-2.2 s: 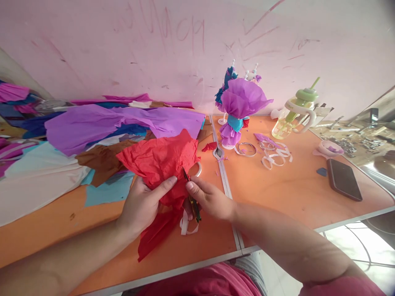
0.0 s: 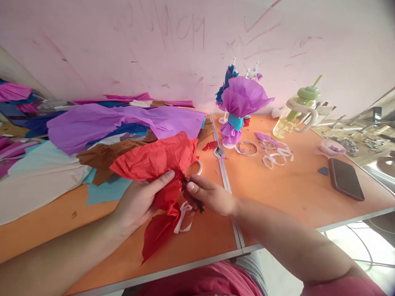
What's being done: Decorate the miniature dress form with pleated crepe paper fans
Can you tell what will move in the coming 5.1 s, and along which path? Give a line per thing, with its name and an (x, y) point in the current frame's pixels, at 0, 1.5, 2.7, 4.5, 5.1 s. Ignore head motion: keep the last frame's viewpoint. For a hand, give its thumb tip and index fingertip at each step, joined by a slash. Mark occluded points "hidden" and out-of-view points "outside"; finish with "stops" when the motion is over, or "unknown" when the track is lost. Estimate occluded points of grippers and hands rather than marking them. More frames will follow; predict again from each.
red crepe paper piece: (159, 169) (160, 176) (166, 198) (170, 206) (169, 207)
yellow and black thread snips: (193, 196) (194, 199) (185, 184) (198, 199) (197, 200)
left hand: (173, 173)/(174, 165) (170, 171)/(171, 173) unknown

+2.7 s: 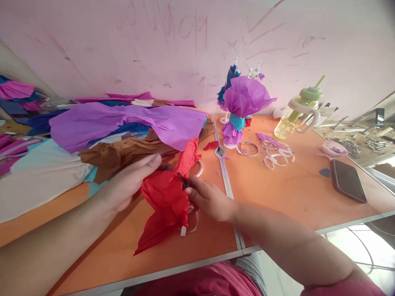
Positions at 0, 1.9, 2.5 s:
red crepe paper piece: (167, 197) (170, 206) (169, 206)
yellow and black thread snips: (186, 183) (198, 199) (198, 200)

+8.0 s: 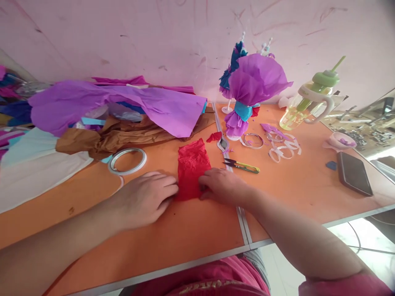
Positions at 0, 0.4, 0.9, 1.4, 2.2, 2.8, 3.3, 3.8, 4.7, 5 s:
red crepe paper piece: (193, 169) (191, 167) (190, 167) (192, 169) (192, 177) (190, 188) (183, 167) (176, 168) (174, 174) (172, 173)
yellow and black thread snips: (242, 166) (242, 166) (242, 166) (242, 166) (242, 166) (242, 166) (242, 166) (242, 166) (227, 164) (222, 151)
left hand: (170, 196)/(171, 200) (186, 198)/(189, 199) (183, 193)/(186, 192) (181, 190)/(182, 192) (182, 190)/(184, 187) (183, 190)/(181, 193) (190, 182)/(189, 176) (184, 176)/(184, 174) (175, 172)/(174, 173) (173, 171)/(172, 171)
right hand: (200, 199)/(202, 191) (200, 197)/(201, 190) (202, 189)/(200, 190) (201, 186)/(199, 190) (202, 185)/(202, 185) (200, 185)/(202, 190) (200, 171)/(200, 173) (191, 177)/(190, 179) (224, 169)/(227, 167) (218, 158)/(218, 150)

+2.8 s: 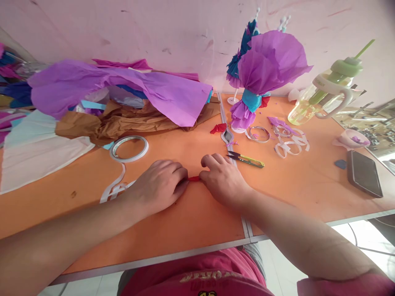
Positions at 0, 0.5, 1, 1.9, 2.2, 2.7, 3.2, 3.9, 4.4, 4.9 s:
red crepe paper piece: (194, 178) (187, 156) (179, 156) (177, 163) (175, 161) (174, 160) (182, 173) (183, 174) (187, 180) (188, 181)
yellow and black thread snips: (246, 160) (246, 160) (246, 160) (233, 156) (229, 141) (218, 165) (206, 186) (206, 186) (200, 193) (199, 193)
left hand: (186, 180)/(184, 183) (194, 171)/(192, 166) (188, 165)/(188, 163) (178, 161)/(177, 162) (176, 160)/(176, 159) (166, 161)/(169, 159) (173, 174)/(177, 176) (172, 175)/(175, 177) (177, 180)/(179, 185) (177, 181)/(179, 185)
right hand: (204, 176)/(206, 181) (205, 162)/(205, 163) (195, 167)/(194, 169) (229, 162)/(232, 160) (224, 149)/(225, 141) (216, 168)/(216, 175) (207, 180)/(218, 194) (210, 183)/(218, 196) (202, 191)/(212, 199) (202, 195)/(208, 201)

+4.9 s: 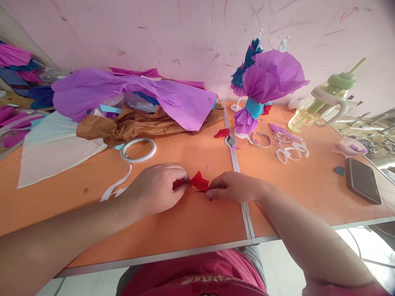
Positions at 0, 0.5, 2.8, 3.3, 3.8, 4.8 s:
red crepe paper piece: (194, 182) (194, 181) (203, 195) stops
yellow and black thread snips: (207, 192) (225, 185) (229, 147) (234, 156) (220, 165) (229, 162)
white tape roll with trailing backing strip: (138, 150) (138, 150) (176, 152) (171, 143) (183, 148) (185, 158)
left hand: (184, 181)/(185, 186) (183, 179)/(187, 182) (170, 147)/(170, 149) (178, 153)/(172, 130) (191, 166)/(190, 149) (193, 172)/(187, 145)
right hand: (207, 194)/(212, 202) (222, 189)/(229, 189) (231, 152)/(228, 152) (227, 162)/(225, 149) (198, 172)/(201, 169) (208, 164)/(206, 158)

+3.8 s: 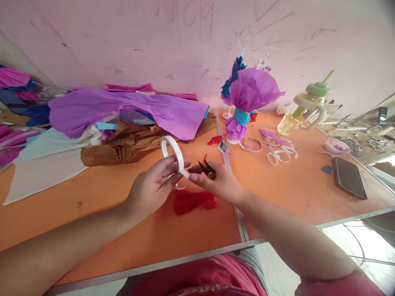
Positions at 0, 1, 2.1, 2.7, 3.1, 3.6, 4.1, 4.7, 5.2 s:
yellow and black thread snips: (208, 170) (215, 166) (209, 171) (214, 166) (225, 172) (225, 169) (214, 166) (215, 166) (221, 177)
white tape roll with trailing backing strip: (173, 156) (177, 165) (178, 175) (181, 173) (171, 174) stops
left hand: (183, 173)/(182, 157) (185, 178)/(179, 153) (186, 181)/(183, 167) (184, 178)/(186, 173) (176, 168)/(177, 165) (176, 170)/(177, 167) (177, 171)/(178, 167) stops
right hand: (190, 177)/(193, 175) (199, 170)/(197, 164) (199, 172)/(199, 170) (200, 168)/(204, 163) (217, 162)/(219, 159) (217, 170)/(212, 147) (215, 171)/(209, 149) (209, 170)/(204, 160) (212, 164)/(208, 164)

